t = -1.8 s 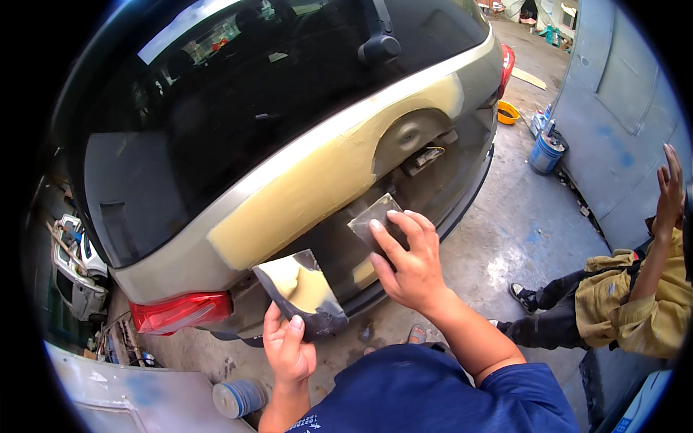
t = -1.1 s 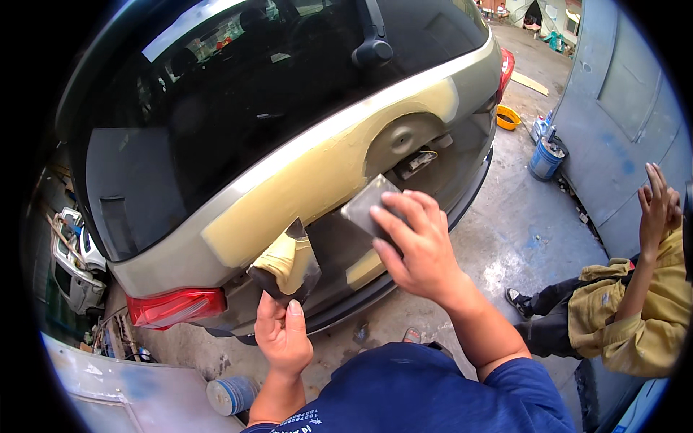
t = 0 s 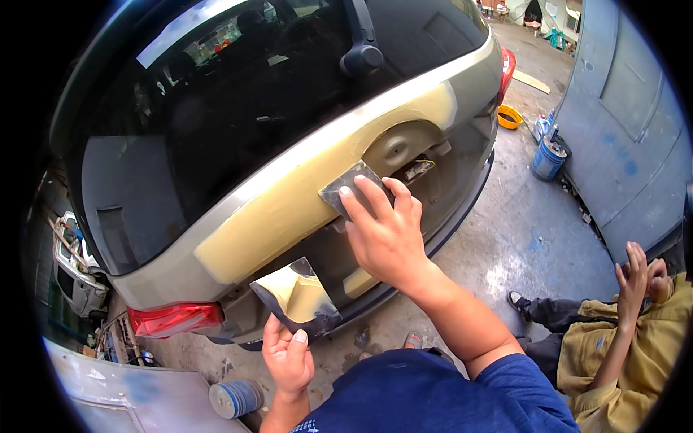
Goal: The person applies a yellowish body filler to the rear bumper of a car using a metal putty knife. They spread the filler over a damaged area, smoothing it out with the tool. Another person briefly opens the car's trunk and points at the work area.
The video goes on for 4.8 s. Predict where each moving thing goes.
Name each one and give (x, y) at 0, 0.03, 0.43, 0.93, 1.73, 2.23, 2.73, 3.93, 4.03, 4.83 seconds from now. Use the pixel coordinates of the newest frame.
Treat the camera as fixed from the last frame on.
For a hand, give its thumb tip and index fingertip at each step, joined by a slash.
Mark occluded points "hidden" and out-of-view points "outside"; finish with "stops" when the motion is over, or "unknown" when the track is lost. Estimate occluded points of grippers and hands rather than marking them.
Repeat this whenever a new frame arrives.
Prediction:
small metal putty knife: (352, 189) (353, 192) (367, 213) (364, 147) (369, 177) (366, 156) (380, 142) (388, 199) (368, 286) (420, 121)
dark metal plate with yellow filler: (296, 297) (296, 297) (295, 300) (297, 302) (300, 299) (300, 299) (300, 299) (311, 280) (306, 268) (281, 289)
right hand: (358, 224)/(349, 193) (359, 227)/(350, 197) (374, 245)/(365, 217) (369, 185)/(364, 152) (371, 212)/(367, 183) (372, 193)/(366, 163) (382, 178)/(380, 148) (400, 248)/(395, 210) (394, 307)/(375, 274) (413, 135)/(422, 116)

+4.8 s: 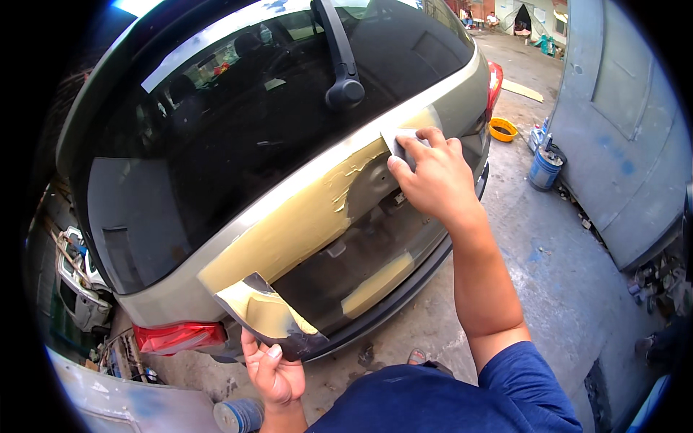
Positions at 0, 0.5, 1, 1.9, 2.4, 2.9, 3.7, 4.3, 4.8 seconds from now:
small metal putty knife: (404, 146) (339, 188) (379, 168) (309, 213) (332, 195) (320, 240) (316, 280) (283, 233) (311, 276)
dark metal plate with yellow filler: (279, 308) (267, 319) (266, 323) (267, 323) (264, 325) (261, 326) (250, 323) (241, 333) (245, 330)
right hand: (398, 161)/(406, 141) (338, 213)/(343, 185) (372, 189)/(382, 162) (313, 239)/(318, 205) (334, 222)/(333, 189) (329, 271)/(319, 243) (336, 313)/(321, 289) (296, 266)/(283, 233) (321, 307)/(306, 279)

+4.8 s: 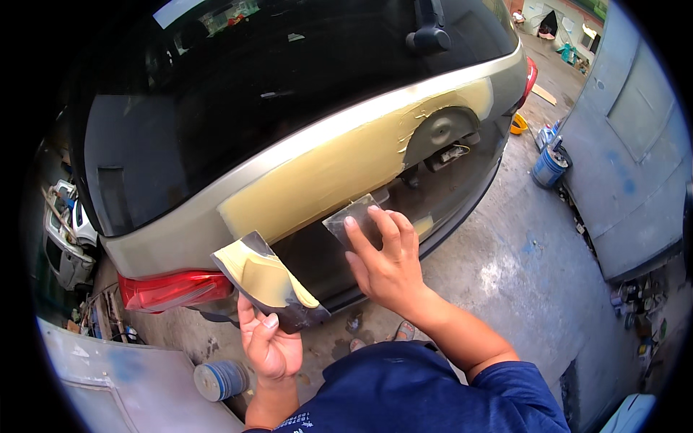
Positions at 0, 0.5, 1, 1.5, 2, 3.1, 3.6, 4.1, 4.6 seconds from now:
small metal putty knife: (353, 222) (418, 171) (432, 116) (391, 157) (392, 202) (399, 159) (409, 197) (465, 232) (425, 270)
dark metal plate with yellow filler: (267, 281) (287, 262) (291, 273) (294, 272) (301, 267) (306, 265) (319, 260) (342, 222) (398, 248)
left hand: (275, 322)/(251, 275) (294, 310)/(266, 259) (302, 316)/(271, 268) (303, 314)/(275, 266) (308, 311)/(281, 263) (317, 308)/(285, 261) (328, 302)/(299, 253) (359, 273)/(320, 227) (394, 291)/(404, 258)
right hand: (357, 259)/(351, 224) (413, 211)/(422, 174) (423, 140)/(438, 113) (392, 195)/(397, 160) (391, 238)/(395, 206) (400, 196)/(406, 162) (411, 237)/(414, 204) (481, 251)/(458, 226) (440, 271)/(432, 244)

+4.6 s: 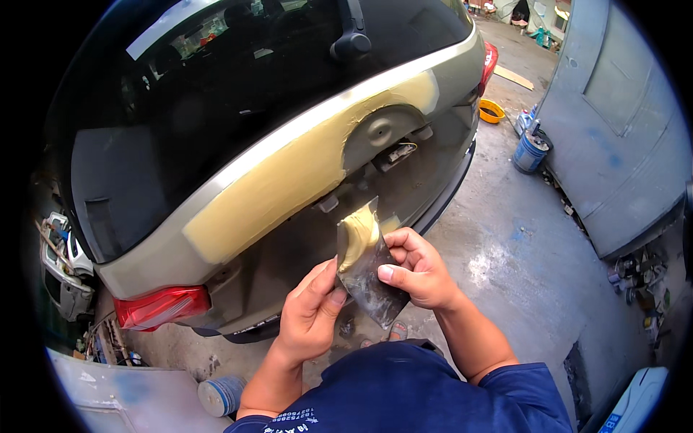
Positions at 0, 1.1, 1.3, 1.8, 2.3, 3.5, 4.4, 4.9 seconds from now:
small metal putty knife: (370, 271) (413, 189) (429, 155) (406, 100) (409, 103) (419, 95) (432, 119) (405, 106)
dark metal plate with yellow filler: (339, 251) (378, 191) (343, 198) (350, 230) (350, 233) hidden (365, 229) (363, 230)
left hand: (340, 293)/(344, 261) (382, 226)/(366, 199) (360, 235)/(335, 207) (353, 257)/(333, 230) (354, 259)/(334, 232) unknown
right hand: (385, 270)/(377, 244) (431, 222)/(426, 195) (440, 186)/(437, 158) (414, 128)/(410, 99) (415, 130)/(411, 102) (427, 121)/(422, 95) (436, 144)/(433, 118) (409, 135)/(407, 105)

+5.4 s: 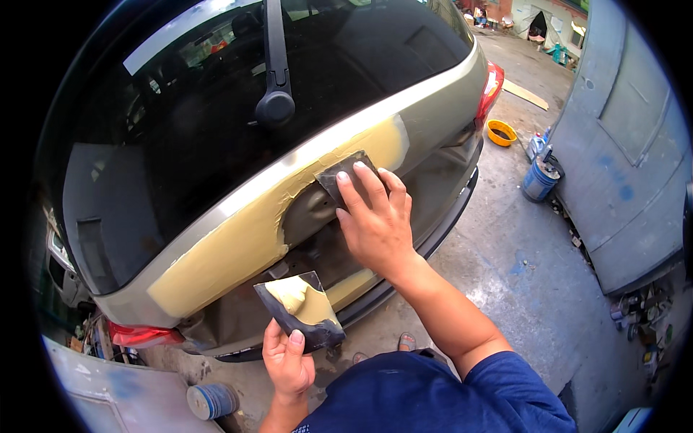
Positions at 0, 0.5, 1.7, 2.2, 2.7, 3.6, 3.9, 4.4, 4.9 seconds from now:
small metal putty knife: (344, 180) (324, 187) (318, 311) (301, 247) (290, 226) (341, 171) (364, 164) (396, 168) (351, 284)
dark metal plate with yellow filler: (300, 309) (294, 311) (261, 310) (240, 330) (244, 338) (257, 332) (263, 327) (275, 313) (282, 294)
left hand: (299, 335)/(284, 306) (293, 338)/(279, 309) (263, 337)/(245, 305) (248, 355)/(225, 329) (252, 364)/(232, 342) (264, 358)/(242, 333) (269, 352)/(247, 326) (281, 341)/(260, 312) (286, 324)/(266, 294)
right hand: (350, 214)/(345, 181) (332, 220)/(321, 192) (342, 344)/(320, 323) (335, 261)/(316, 256) (327, 236)/(308, 232) (374, 190)/(355, 182) (393, 186)/(376, 175) (417, 197)/(408, 181) (381, 320)/(365, 302)

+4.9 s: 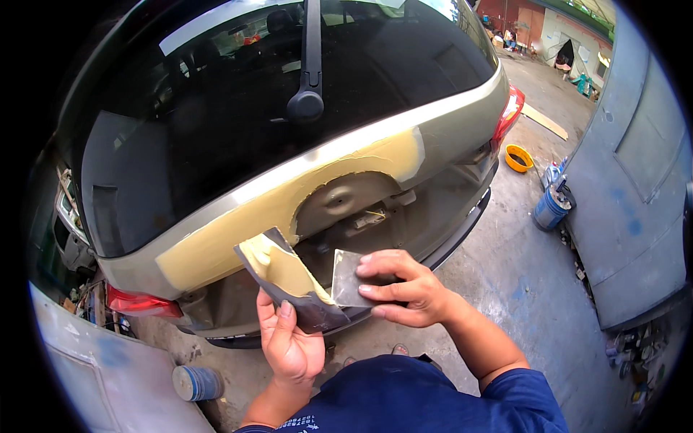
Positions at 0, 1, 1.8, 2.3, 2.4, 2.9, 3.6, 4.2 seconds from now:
small metal putty knife: (355, 278) (364, 168) (421, 169) (382, 241) (381, 199) (367, 167) (371, 277) (414, 142)
dark metal plate with yellow filler: (288, 279) (278, 292) (300, 281) (289, 269) (282, 271) (289, 280) (303, 254) (283, 273)
left hand: (287, 308)/(273, 277) (279, 317)/(263, 288) (301, 308)/(284, 278) (292, 299)/(272, 265) (284, 302)/(265, 270) (290, 307)/(273, 274) (308, 285)/(291, 253) (283, 300)/(267, 268)
right hand: (378, 317)/(365, 297) (394, 196)/(371, 182) (442, 196)/(428, 180) (405, 270)/(393, 250) (405, 237)/(394, 215) (401, 194)/(383, 176) (405, 301)/(385, 274) (408, 163)/(420, 137)

